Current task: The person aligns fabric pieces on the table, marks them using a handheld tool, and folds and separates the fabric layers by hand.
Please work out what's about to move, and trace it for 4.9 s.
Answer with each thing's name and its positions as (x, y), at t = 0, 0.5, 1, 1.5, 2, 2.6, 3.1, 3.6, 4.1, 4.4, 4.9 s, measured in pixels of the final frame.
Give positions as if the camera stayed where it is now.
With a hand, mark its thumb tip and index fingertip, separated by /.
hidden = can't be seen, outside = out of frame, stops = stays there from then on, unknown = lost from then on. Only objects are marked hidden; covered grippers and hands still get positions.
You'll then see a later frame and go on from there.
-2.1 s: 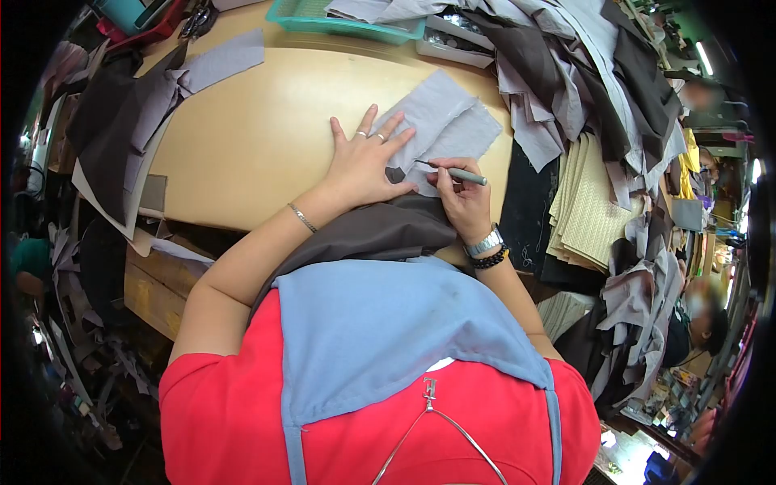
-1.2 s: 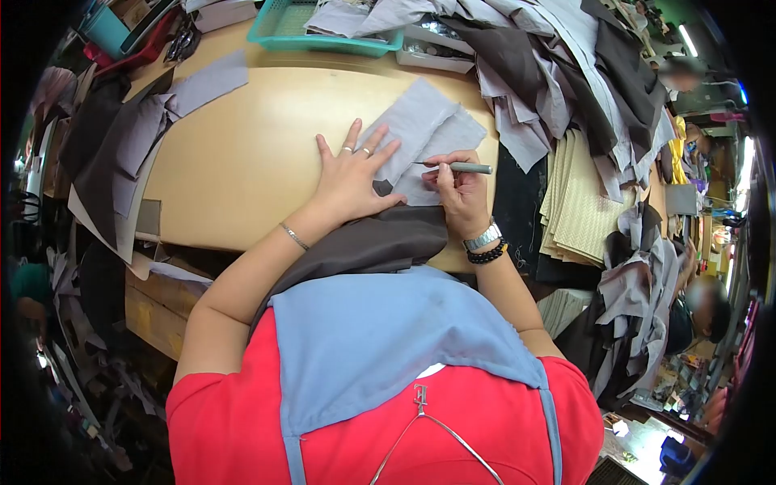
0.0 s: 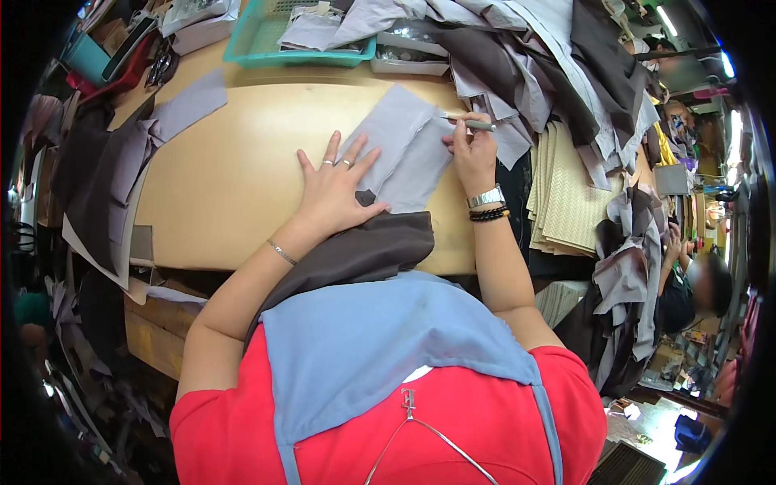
grey-handled awl tool: (473, 124) (462, 131) (463, 132) (459, 116) (452, 96) (480, 92) (473, 109) (474, 118) (472, 122) stops
right hand: (456, 123)/(457, 120) (443, 130)/(446, 127) (444, 132)/(446, 127) (445, 116)/(449, 115) (442, 101)/(449, 97) (459, 99)/(468, 99) (458, 112)/(465, 110) (451, 120)/(459, 116) (445, 126)/(453, 121) stops

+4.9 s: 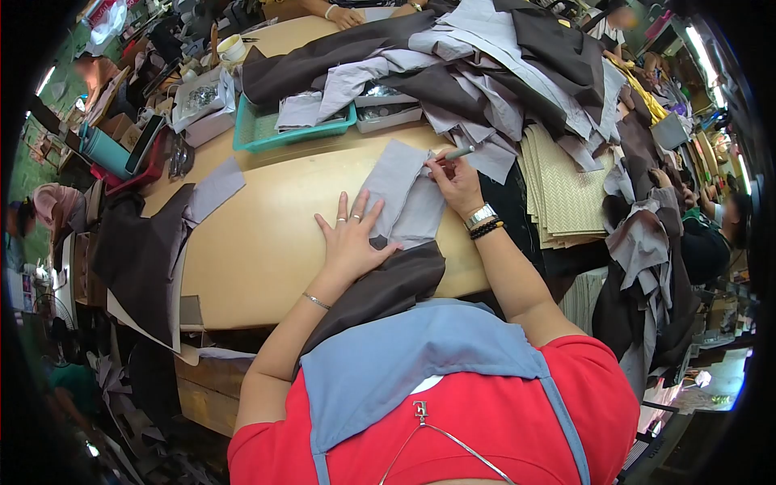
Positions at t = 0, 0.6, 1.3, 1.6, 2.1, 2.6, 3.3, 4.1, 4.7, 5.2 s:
grey-handled awl tool: (452, 154) (440, 135) (493, 185) hidden hidden hidden hidden hidden hidden hidden
dark brown and lavender fabric piece: (398, 249) (396, 246) (395, 243) (395, 236) stops
right hand: (431, 166)/(436, 158) (429, 147)/(434, 142) (490, 187)/(494, 177) (443, 182)/(444, 167) (425, 181)/(421, 166) (425, 181)/(420, 168) (425, 183)/(417, 172) (423, 186)/(418, 176) (423, 181)/(421, 172) (420, 180)/(421, 164)

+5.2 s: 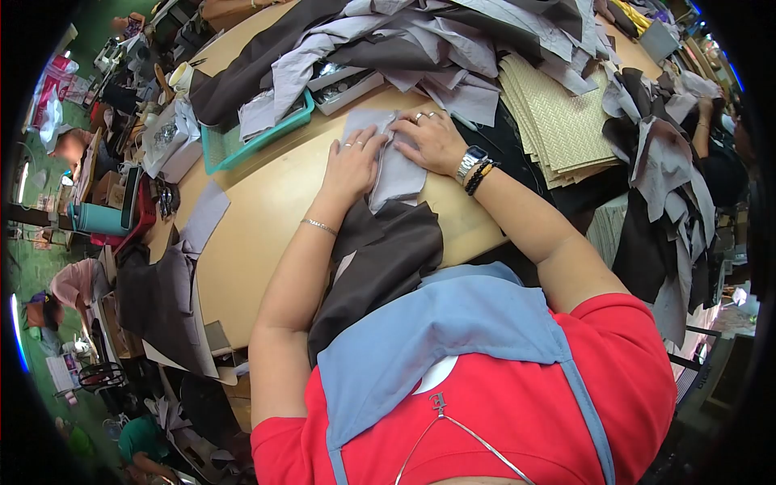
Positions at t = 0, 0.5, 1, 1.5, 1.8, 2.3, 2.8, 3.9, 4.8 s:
left hand: (370, 158)/(382, 137) (386, 142)/(390, 119) (386, 166)/(383, 148) (382, 212)/(371, 196) (376, 229)/(368, 211) (373, 234)/(365, 214) (368, 243)/(367, 222) (363, 242)/(369, 207) (363, 244)/(368, 208)
right hand: (398, 146)/(395, 129) (402, 142)/(404, 124) (400, 146)/(393, 127) (400, 165)/(387, 144) (401, 169)/(385, 153) (405, 181)/(378, 177) (405, 200)/(373, 196) (396, 169)/(391, 140) (393, 232)/(372, 196)

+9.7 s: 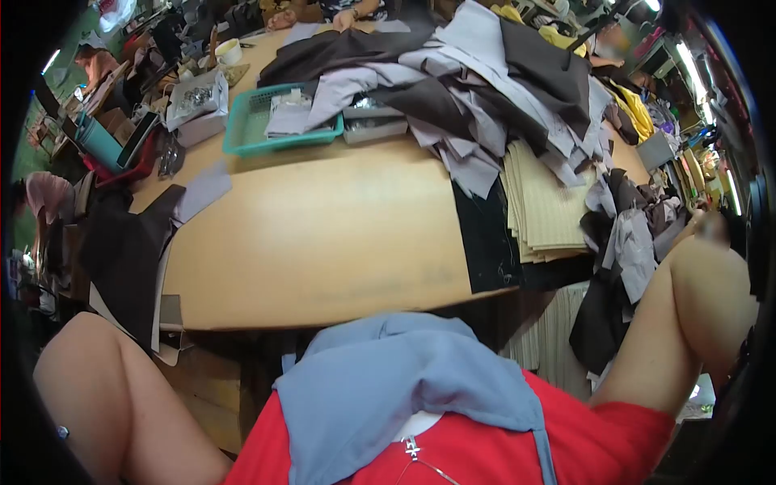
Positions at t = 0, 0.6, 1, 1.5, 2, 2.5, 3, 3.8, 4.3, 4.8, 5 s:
grey-handled awl tool: hidden hidden hidden (492, 207) (489, 207) (442, 231) (392, 217) (374, 201) (96, 355) (427, 226) (399, 256)
dark brown and lavender fabric piece with long strip: (133, 244) (133, 244) (133, 244) (133, 244) (167, 250) (246, 256) (290, 236) (256, 233) (117, 370) (295, 291) (292, 287)
right hand: outside (510, 155)/(502, 143) (463, 206)/(473, 197) (484, 211)/(489, 192) (490, 215)/(493, 210) (424, 217)/(420, 209) (370, 210)/(362, 200) (330, 187)/(319, 171) (82, 360)/(57, 318) (406, 228)/(418, 211) (386, 261)/(389, 235)

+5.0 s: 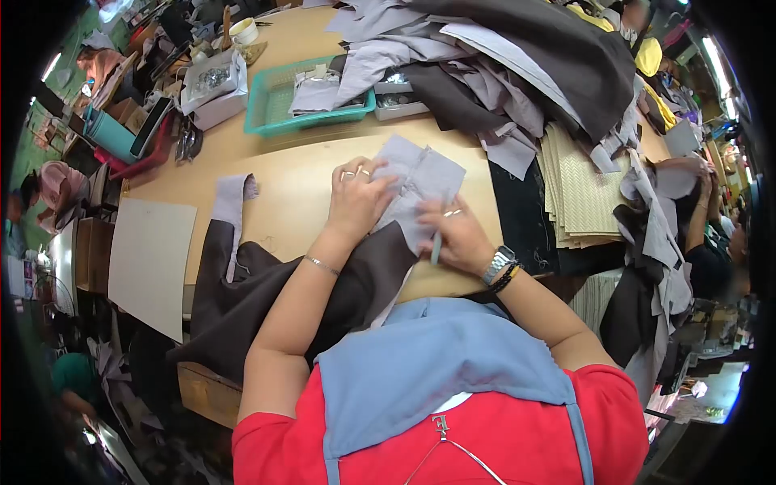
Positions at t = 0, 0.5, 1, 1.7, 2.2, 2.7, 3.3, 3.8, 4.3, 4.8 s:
grey-handled awl tool: (438, 240) (450, 239) (410, 241) (426, 226) (419, 226) (430, 210) (412, 214) (452, 180) (421, 208) (419, 209)
dark brown and lavender fabric piece with long strip: (325, 273) (313, 285) (309, 289) (306, 291) hidden hidden hidden (307, 290) stops
left hand: (393, 201)/(395, 175) (397, 262)/(376, 207) (390, 254)/(380, 214) (389, 257)/(378, 214) unknown
right hand: (424, 245)/(427, 218) (426, 245)/(425, 223) (403, 237)/(391, 230) (397, 236)/(394, 231) (393, 241)/(391, 236) (402, 223)/(400, 220) (396, 226)/(396, 221) (424, 192)/(424, 190) (399, 222)/(398, 217) (397, 225)/(396, 220)

